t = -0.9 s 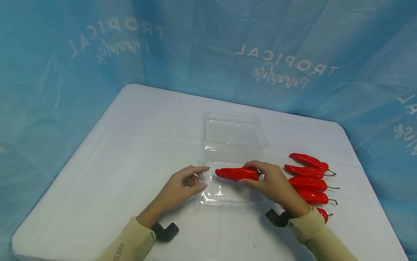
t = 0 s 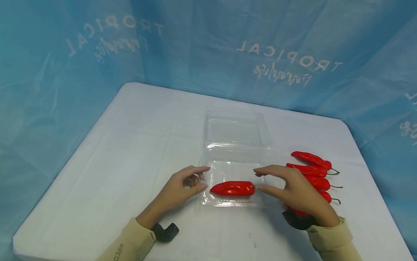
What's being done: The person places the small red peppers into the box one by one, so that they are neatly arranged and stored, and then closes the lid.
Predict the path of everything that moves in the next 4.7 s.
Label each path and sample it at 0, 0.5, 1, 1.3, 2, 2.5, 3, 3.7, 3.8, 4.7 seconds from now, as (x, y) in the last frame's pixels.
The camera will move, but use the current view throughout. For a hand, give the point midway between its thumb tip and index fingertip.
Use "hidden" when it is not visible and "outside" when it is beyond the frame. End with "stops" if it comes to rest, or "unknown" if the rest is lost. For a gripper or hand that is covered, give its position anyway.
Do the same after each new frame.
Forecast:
red pepper: (302, 211) (302, 211) (307, 209) (305, 209) (313, 193) (280, 180) (247, 174) (233, 176) (229, 177) (230, 178)
right hand: (253, 181) (320, 204) (311, 210) (307, 210) (318, 192) (288, 178) (254, 174) (239, 177) (237, 179) (313, 180)

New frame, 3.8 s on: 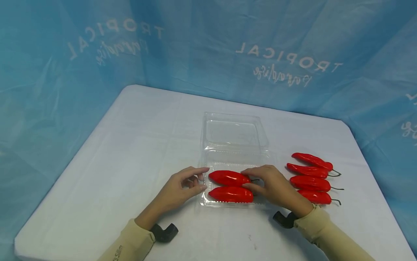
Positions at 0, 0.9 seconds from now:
right hand: (237, 180) (315, 181)

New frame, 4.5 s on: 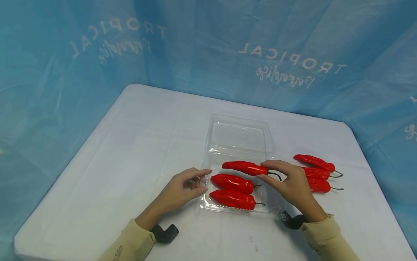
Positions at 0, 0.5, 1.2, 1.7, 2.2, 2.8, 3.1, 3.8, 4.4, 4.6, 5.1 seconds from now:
red pepper: (246, 167) (237, 171) stops
red pepper: (316, 185) (316, 185) (316, 185) (316, 185) (316, 185) (312, 182) (313, 180) (310, 172) (279, 173) (269, 175) (251, 184)
right hand: (256, 170) (246, 174) (263, 168) (318, 169) (320, 183) (315, 187) (314, 186) (316, 178) (287, 177) (277, 180) (261, 189)

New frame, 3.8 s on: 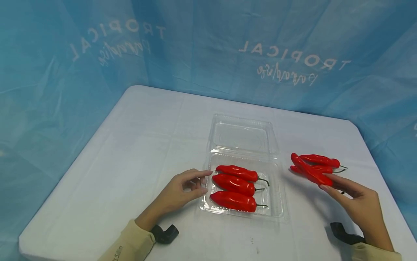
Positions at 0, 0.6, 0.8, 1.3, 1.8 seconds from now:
red pepper: (311, 171) (276, 173) (264, 176) (245, 185) (239, 197)
right hand: (320, 178) (290, 177) (278, 180) (262, 190) (254, 201)

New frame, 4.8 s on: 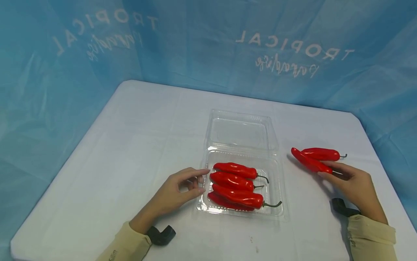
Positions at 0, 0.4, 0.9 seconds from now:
red pepper: (311, 162) (312, 159) (310, 153)

